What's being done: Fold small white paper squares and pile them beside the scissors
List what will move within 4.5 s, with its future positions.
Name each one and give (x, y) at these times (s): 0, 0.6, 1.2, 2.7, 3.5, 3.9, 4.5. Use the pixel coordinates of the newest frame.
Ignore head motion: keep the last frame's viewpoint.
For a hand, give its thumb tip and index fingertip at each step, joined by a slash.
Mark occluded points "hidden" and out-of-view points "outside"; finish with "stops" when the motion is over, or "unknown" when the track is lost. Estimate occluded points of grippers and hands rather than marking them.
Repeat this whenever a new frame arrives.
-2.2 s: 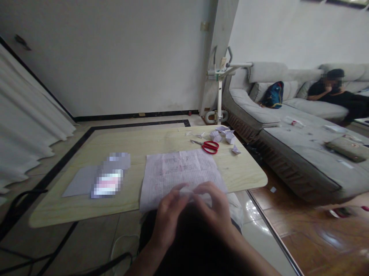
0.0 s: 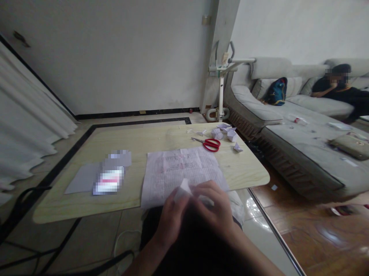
small white folded paper: (184, 191) (184, 190) (183, 188) (189, 193) (189, 196) stops
left hand: (192, 194)/(190, 191) (190, 197)/(189, 190) (190, 195)/(189, 186) (186, 196)/(185, 184) (186, 193)/(188, 191) (186, 196)/(191, 188) (188, 196)/(190, 191)
right hand: (194, 198)/(191, 196) (197, 198)/(188, 193) (193, 197)/(187, 193) (199, 193)/(198, 198) (197, 192)/(196, 196) (199, 187)/(201, 193) (193, 200)/(191, 196)

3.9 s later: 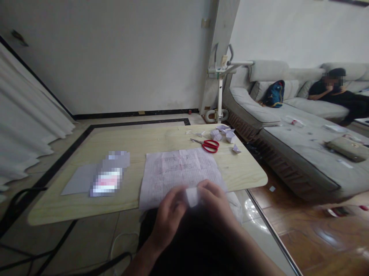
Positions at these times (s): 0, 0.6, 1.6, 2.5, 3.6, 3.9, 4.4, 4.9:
small white folded paper: (191, 196) (190, 197) (188, 200) (188, 199) (186, 199) (187, 198) (187, 203) (187, 203)
left hand: (185, 197)/(189, 189) (186, 198)/(188, 192) (185, 202)/(190, 200) (181, 203)/(186, 203) (181, 199)/(184, 205) stops
right hand: (198, 189)/(200, 194) (192, 201)/(189, 198) (196, 205)/(186, 204) (197, 201)/(191, 203) (192, 204)/(185, 206) (192, 209)/(187, 208) stops

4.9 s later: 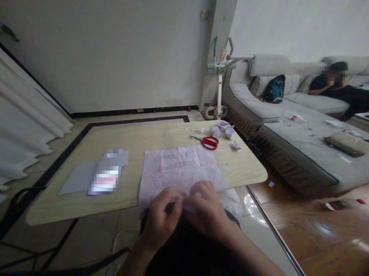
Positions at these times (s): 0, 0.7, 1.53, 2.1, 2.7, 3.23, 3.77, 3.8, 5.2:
small white folded paper: (186, 201) (185, 199) (187, 203) (192, 193) (187, 192) (184, 192) (183, 191) (183, 191) (189, 193)
left hand: (180, 198)/(184, 203) (180, 202)/(187, 200) (180, 195)/(185, 196) (193, 198)/(194, 193) (188, 194)/(187, 196) (185, 194)/(184, 199) (185, 195)/(185, 201) (184, 195)/(185, 202) (106, 176)/(100, 175)
right hand: (189, 205)/(184, 205) (191, 200)/(188, 201) (192, 195)/(192, 195) (195, 184)/(198, 190) (193, 187)/(195, 199) (194, 196)/(193, 198) (193, 194)/(193, 198) (193, 194)/(192, 199) (193, 190)/(194, 194)

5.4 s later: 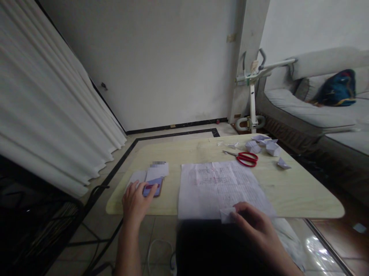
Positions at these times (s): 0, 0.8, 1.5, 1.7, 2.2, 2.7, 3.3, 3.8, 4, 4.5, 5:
small white folded paper: (228, 215) (228, 213) (226, 210) (226, 212) (226, 220) (228, 218) (235, 222) (229, 219) (229, 220) (231, 225) (224, 211)
left hand: (153, 187)/(148, 186) (150, 185)/(148, 184) (224, 212)/(225, 220) (223, 214)/(223, 226) (225, 214)/(227, 224) (231, 221)/(229, 236) (236, 226)/(233, 245) (229, 221)/(228, 238) (230, 219)/(225, 234) (230, 220)/(230, 244) (225, 212)/(223, 233)
right hand: (232, 212)/(233, 218) (232, 210)/(233, 216) (232, 210)/(235, 216) (230, 210)/(234, 222) (228, 216)/(232, 232) (232, 211)/(237, 223) (238, 211)/(246, 224) (232, 211)/(243, 227) (232, 213)/(242, 229) (230, 213)/(236, 231) (231, 214)/(232, 219)

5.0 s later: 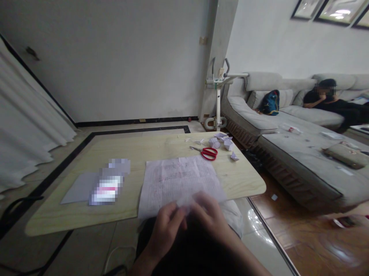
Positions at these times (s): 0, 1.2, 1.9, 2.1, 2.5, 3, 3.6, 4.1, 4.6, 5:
small white folded paper: (186, 202) (185, 205) (189, 206) (189, 203) (191, 206) (188, 208) (187, 214) (187, 210) (187, 208) (184, 206)
left hand: (186, 204)/(183, 223) (183, 207)/(190, 216) (191, 214)/(192, 217) (188, 211)/(187, 202) (183, 207)/(183, 205) (177, 210)/(181, 208) (176, 214)/(177, 217) (180, 216)/(182, 219) (181, 216)/(183, 218) (181, 210)/(178, 201)
right hand: (191, 204)/(192, 209) (190, 210)/(187, 207) (196, 201)/(193, 206) (196, 201)/(194, 205) (197, 206)/(196, 202) (197, 208)/(194, 209) (194, 213)/(196, 216) (196, 212)/(196, 212) (198, 213)/(195, 219) (191, 208)/(192, 209)

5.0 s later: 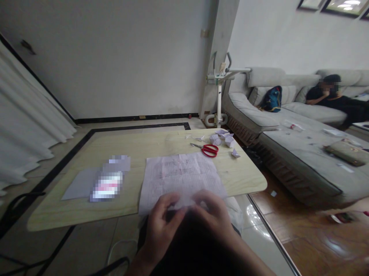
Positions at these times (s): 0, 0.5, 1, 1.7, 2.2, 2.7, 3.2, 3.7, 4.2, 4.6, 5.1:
left hand: (181, 206)/(178, 197) (184, 207)/(182, 197) (183, 207)/(182, 204) (184, 206)/(182, 205) (184, 207)/(183, 204) (178, 211)/(185, 206) (180, 214)/(190, 210) (180, 207)/(186, 204) (184, 208)/(187, 207) (186, 205)/(190, 208) (179, 205)/(178, 206)
right hand: (191, 205)/(192, 206) (194, 202)/(194, 205) (191, 205)/(192, 210) (192, 204)/(191, 214) (192, 204)/(193, 210) (196, 203)/(198, 207) (195, 205)/(200, 209) (200, 197)/(199, 201) (192, 205)/(194, 208) (193, 202)/(195, 209) (197, 202)/(198, 208)

